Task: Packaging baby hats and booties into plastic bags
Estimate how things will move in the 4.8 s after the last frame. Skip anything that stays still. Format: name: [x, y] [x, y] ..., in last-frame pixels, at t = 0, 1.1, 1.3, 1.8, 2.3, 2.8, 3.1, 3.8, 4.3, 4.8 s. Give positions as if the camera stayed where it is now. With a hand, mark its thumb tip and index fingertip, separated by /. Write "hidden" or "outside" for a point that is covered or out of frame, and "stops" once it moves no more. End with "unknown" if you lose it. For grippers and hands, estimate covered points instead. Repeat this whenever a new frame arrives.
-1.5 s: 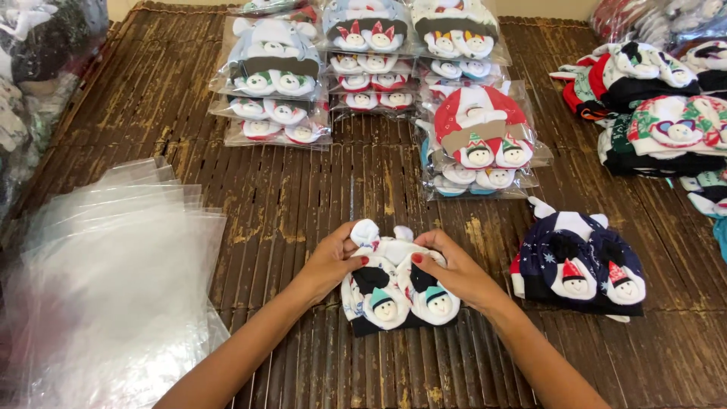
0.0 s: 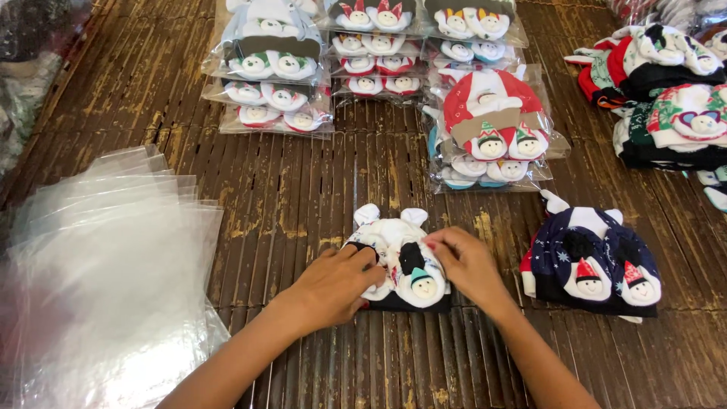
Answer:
white snowman baby bootie: [418, 275] [419, 272] [412, 261] [412, 261] [412, 261] [412, 261] [412, 261] [412, 261] [412, 261] [417, 274]
left hand: [357, 300]/[371, 285] [353, 238]/[347, 238] [359, 237]/[358, 236] [404, 221]/[389, 217] [414, 226]/[402, 217] [407, 208]/[399, 200] [405, 203]/[395, 196] [350, 214]/[346, 207] [350, 205]/[348, 188] [365, 273]/[354, 227]
right hand: [434, 244]/[425, 243] [439, 242]/[425, 229] [393, 277]/[392, 243] [382, 282]/[380, 254] [364, 310]/[362, 267] [365, 309]/[362, 266] [363, 311]/[361, 268] [359, 311]/[357, 269] [358, 314]/[357, 270] [436, 253]/[440, 247]

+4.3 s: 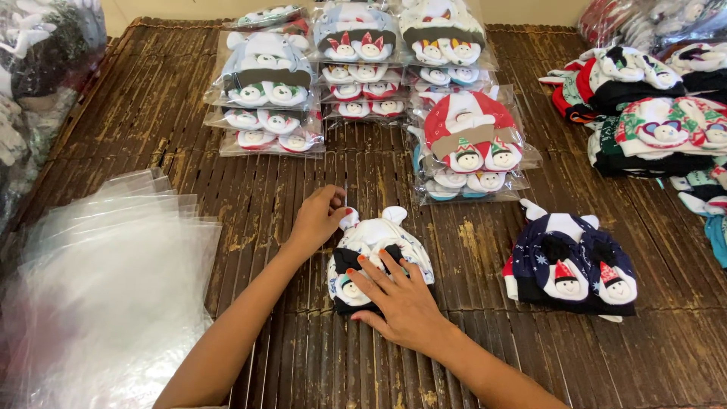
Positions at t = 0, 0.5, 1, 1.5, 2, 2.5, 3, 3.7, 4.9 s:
white snowman baby bootie: [351, 278] [355, 275] [358, 274] [363, 280] [406, 248] [429, 249] [378, 302] [370, 304] [366, 312]
white snowman baby bootie: [395, 261] [405, 271] [408, 270] [455, 252] [464, 250] stops
left hand: [345, 212]/[342, 197] [359, 274]/[349, 232] [355, 275]/[347, 244] [360, 269]/[352, 252] [362, 261]/[366, 255] [369, 293]/[371, 285] [368, 274]/[367, 270] [355, 302]/[369, 280] [349, 308]/[355, 287]
right hand: [353, 314]/[351, 272] [425, 253]/[429, 247] [417, 261]/[422, 259] [458, 237]/[461, 235] [418, 258]/[416, 236] [426, 245]/[429, 229] [393, 322]/[379, 302] [397, 317]/[388, 292] [377, 315]/[377, 308]

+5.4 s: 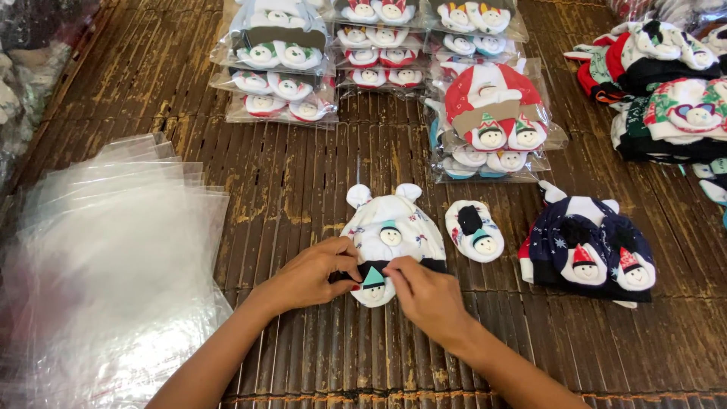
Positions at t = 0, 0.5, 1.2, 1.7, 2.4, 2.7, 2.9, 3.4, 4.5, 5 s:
white snowman baby bootie: [474, 232] [474, 232] [471, 230] [465, 232] [415, 279] [411, 286] [417, 283] [418, 281] [414, 286] [419, 287]
left hand: [351, 289]/[354, 283] [351, 282]/[352, 277] [377, 268]/[379, 265] [398, 262]/[400, 256] [407, 266]/[412, 259] [404, 269]/[410, 259] [401, 275]/[414, 255] [398, 276]/[406, 260] [395, 275]/[411, 260] [387, 260]/[395, 259]
right hand: [392, 273]/[391, 269] [418, 253]/[417, 254] [479, 269]/[469, 242] [477, 243]/[475, 233] [415, 299]/[405, 281] [420, 314]/[410, 277] [432, 299]/[430, 276] [444, 265]/[435, 257] [426, 282]/[424, 278] [434, 268]/[434, 261]

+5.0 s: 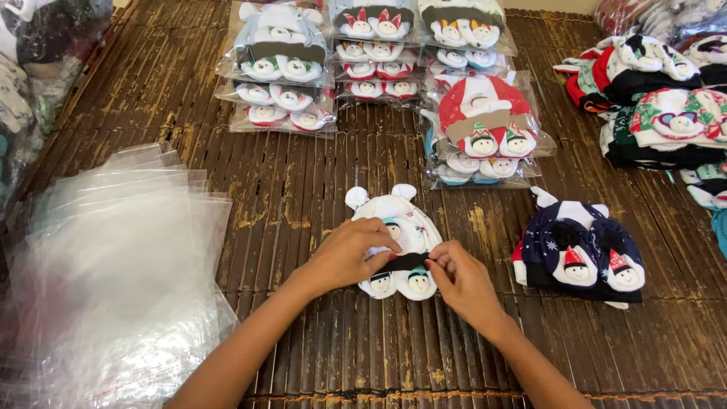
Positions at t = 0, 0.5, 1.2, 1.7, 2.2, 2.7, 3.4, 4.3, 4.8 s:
left hand: [386, 257]/[394, 256] [359, 285]/[369, 254] [359, 282]/[364, 267] [373, 282]/[369, 270] [370, 274]/[366, 267] [367, 267]/[368, 261] [379, 264]/[382, 259] [389, 260]/[395, 257] [385, 261]/[398, 249]
right hand: [432, 265]/[432, 259] [390, 275]/[390, 266] [381, 287]/[386, 281] [424, 248]/[416, 243] [422, 271]/[419, 267] [415, 259]/[416, 257] [426, 249]/[431, 237] [424, 244]/[411, 226] [397, 225]/[387, 209]

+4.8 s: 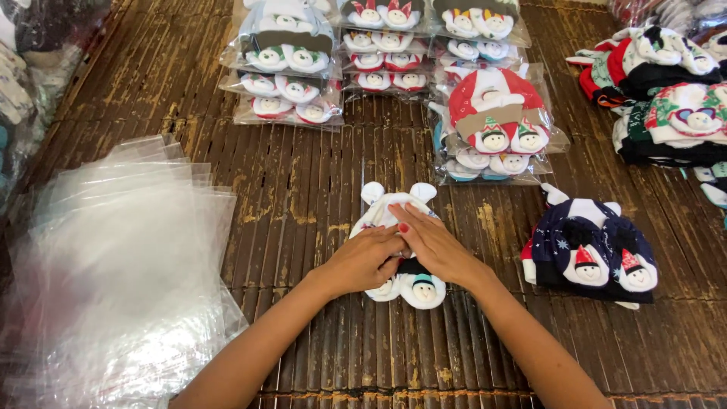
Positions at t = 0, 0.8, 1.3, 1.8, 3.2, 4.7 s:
white baby hat with ears and black brim: [398, 233] [398, 236] [396, 234] [401, 236] [408, 241] [458, 302]
white snowman baby bootie: [383, 290] [383, 290] [381, 288] [382, 288] [382, 288] [455, 368]
white snowman baby bootie: [423, 291] [423, 291] [419, 287] [424, 294] [424, 294] [505, 372]
clear plastic bag: hidden hidden hidden [157, 289] [383, 208] [376, 200]
left hand: [391, 262]/[404, 249] [382, 247]/[388, 241] [377, 290]/[382, 276] [175, 304]/[164, 301] [374, 241]/[380, 238] [385, 247]/[398, 240]
right hand: [405, 227]/[394, 210] [422, 251]/[407, 244] [415, 270]/[416, 269] [436, 247]/[430, 243] [436, 202]/[424, 218] [462, 307]/[453, 269]

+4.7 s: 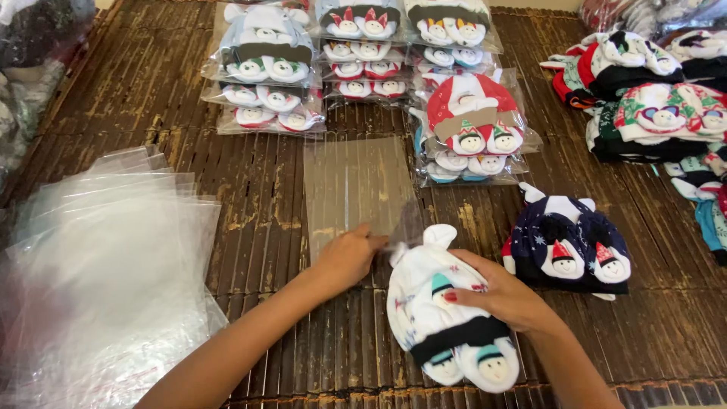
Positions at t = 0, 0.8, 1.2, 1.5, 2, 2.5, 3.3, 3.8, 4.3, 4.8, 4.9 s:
white baby hat with ears and black brim: [443, 298] [404, 280] [403, 278] [402, 279] [406, 279] [390, 235] [395, 249] [386, 229] [376, 187] stops
white snowman baby bootie: [442, 364] [399, 334] [396, 332] [401, 335] [399, 332] [391, 291] [386, 306] [372, 258] [362, 224] stops
white snowman baby bootie: [491, 365] [437, 342] [436, 338] [440, 340] [442, 325] [420, 277] [423, 304] [407, 259] [396, 226] stops
clear plastic bag: [360, 202] [358, 203] [349, 190] [358, 204] [361, 208] [365, 204] [377, 225] [377, 216] stops
left hand: [371, 249]/[383, 241] [391, 231]/[393, 244] [392, 238]/[412, 216] [406, 243]/[413, 230] [408, 266]/[422, 242] [410, 260]/[430, 239] [405, 270]/[429, 254] [396, 291]/[434, 258] [409, 262]/[436, 251] [343, 233]/[353, 222] [323, 235]/[322, 224]
right hand: [448, 303]/[438, 266] [389, 292]/[384, 260] [374, 283]/[392, 270] [393, 295]/[391, 286] [439, 284]/[443, 278] [433, 238]/[442, 231] [457, 275]/[471, 262] [394, 290]/[395, 271] [411, 239]/[390, 206] [406, 294]/[396, 262] [435, 296]/[423, 295]

